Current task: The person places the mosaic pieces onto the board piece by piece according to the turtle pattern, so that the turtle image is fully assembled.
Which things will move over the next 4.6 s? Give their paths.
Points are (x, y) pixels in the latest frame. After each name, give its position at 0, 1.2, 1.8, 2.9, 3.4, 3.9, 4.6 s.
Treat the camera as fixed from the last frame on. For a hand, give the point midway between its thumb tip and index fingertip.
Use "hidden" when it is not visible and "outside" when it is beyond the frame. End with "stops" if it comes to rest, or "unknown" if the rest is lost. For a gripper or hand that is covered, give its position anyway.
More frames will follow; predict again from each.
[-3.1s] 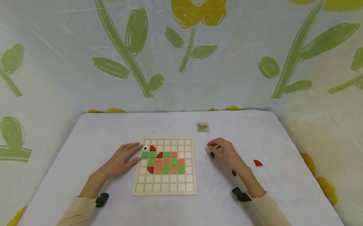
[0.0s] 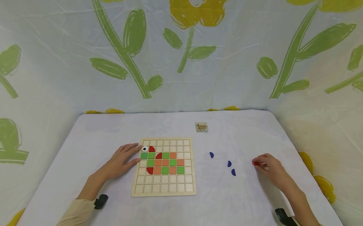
red quarter-circle tile: (256, 163) (241, 151) (226, 146) (200, 146) (188, 148) (181, 153) (179, 155)
right hand: (256, 167) (241, 152) (226, 148) (200, 146) (188, 148) (180, 153) (178, 155)

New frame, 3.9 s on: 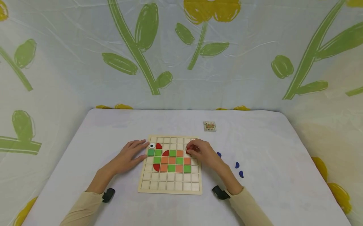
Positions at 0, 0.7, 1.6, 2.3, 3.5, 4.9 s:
blue semicircle tile: (220, 154) (220, 154) (220, 154) (220, 156) (208, 156) (194, 162)
right hand: (187, 151) (185, 153) (207, 151) (220, 157) (208, 158) (194, 161)

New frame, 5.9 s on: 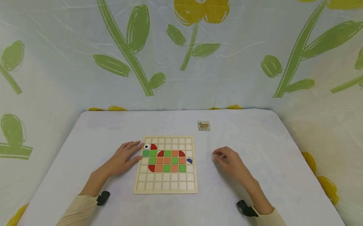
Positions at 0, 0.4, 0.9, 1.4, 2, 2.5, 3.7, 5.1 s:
blue semicircle tile: (231, 162) (231, 162) (230, 161) (228, 160) (220, 157) (207, 157) (178, 169) (173, 178)
right hand: (215, 157) (225, 160) (229, 162) (228, 163) (220, 159) (208, 159) (178, 170) (173, 180)

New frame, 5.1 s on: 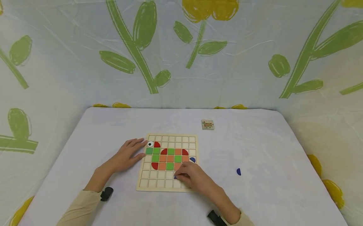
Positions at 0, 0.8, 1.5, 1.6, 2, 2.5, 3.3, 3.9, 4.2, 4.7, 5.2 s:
blue semicircle tile: (239, 171) (239, 171) (239, 171) (239, 171) (239, 171) (237, 172) (221, 161) (208, 158) (200, 159) (187, 161) (176, 164)
right hand: (176, 178) (202, 168) (227, 168) (229, 168) (237, 173) (237, 176) (223, 164) (209, 161) (201, 161) (187, 163) (176, 167)

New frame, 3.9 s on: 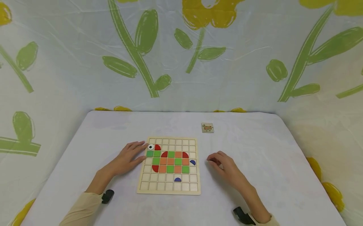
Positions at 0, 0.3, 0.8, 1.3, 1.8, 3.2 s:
blue semicircle tile: (208, 161) (200, 161) (187, 164) (176, 167) (168, 169) (162, 179)
right hand: (209, 163) (201, 163) (187, 166) (176, 169) (167, 172) (163, 176)

